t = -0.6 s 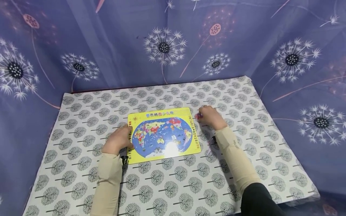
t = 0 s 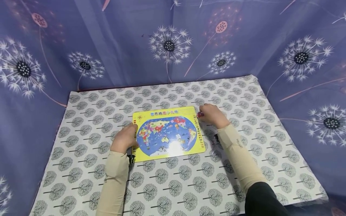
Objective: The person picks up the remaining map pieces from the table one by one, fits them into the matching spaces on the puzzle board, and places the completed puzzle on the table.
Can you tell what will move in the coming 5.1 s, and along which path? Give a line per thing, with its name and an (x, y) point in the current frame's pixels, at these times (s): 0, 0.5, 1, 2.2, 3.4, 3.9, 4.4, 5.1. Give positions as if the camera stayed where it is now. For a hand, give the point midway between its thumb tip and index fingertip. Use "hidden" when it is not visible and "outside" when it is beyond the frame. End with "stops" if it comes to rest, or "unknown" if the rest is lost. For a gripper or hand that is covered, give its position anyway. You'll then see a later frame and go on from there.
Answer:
red-pink map puzzle piece: (200, 115) (184, 115) (177, 120) stops
small pink-lilac map puzzle piece: (222, 118) (222, 118) (222, 118) hidden (222, 116) (211, 114) (193, 115) (182, 123)
right hand: (203, 118) (187, 118) (180, 121) (199, 114) (224, 120) (213, 116) (197, 116) (185, 124)

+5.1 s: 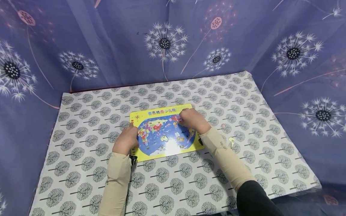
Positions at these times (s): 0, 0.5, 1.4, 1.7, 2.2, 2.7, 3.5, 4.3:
tiny pale map puzzle piece: (224, 127) (224, 127) (224, 127) (224, 126) (224, 126) (224, 125) (222, 125) (201, 122)
right hand: (183, 122) (183, 122) (184, 121) (193, 118) (213, 119) (226, 126) (223, 126) (201, 125)

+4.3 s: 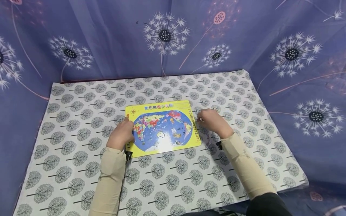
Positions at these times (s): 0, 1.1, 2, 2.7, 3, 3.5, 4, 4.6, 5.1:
tiny pale map puzzle piece: (199, 119) (186, 124) (187, 122) (204, 121) (203, 122) (199, 119) (193, 117) (182, 117) (179, 120)
right hand: (199, 123) (186, 126) (189, 123) (206, 125) (207, 126) (200, 123) (195, 120) (183, 120) (181, 123)

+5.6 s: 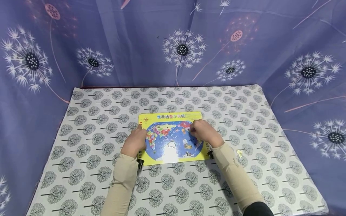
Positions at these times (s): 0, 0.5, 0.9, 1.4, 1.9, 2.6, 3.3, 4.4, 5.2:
long thin lilac map puzzle piece: (220, 150) (220, 150) (220, 150) (221, 149) (222, 149) (220, 148) (208, 141) (197, 141) (197, 142)
right hand: (192, 133) (201, 132) (215, 135) (219, 152) (220, 156) (220, 154) (208, 146) (197, 146) (210, 143)

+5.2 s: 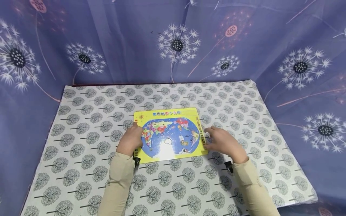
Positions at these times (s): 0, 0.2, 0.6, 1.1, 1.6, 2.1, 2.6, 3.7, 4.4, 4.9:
yellow map puzzle piece: (235, 148) (235, 148) (235, 148) (235, 148) (235, 148) (236, 145) (229, 137) (201, 132) (196, 135) (196, 135)
right hand: (206, 140) (214, 138) (233, 143) (236, 151) (236, 152) (235, 149) (229, 141) (201, 135) (197, 138) (197, 139)

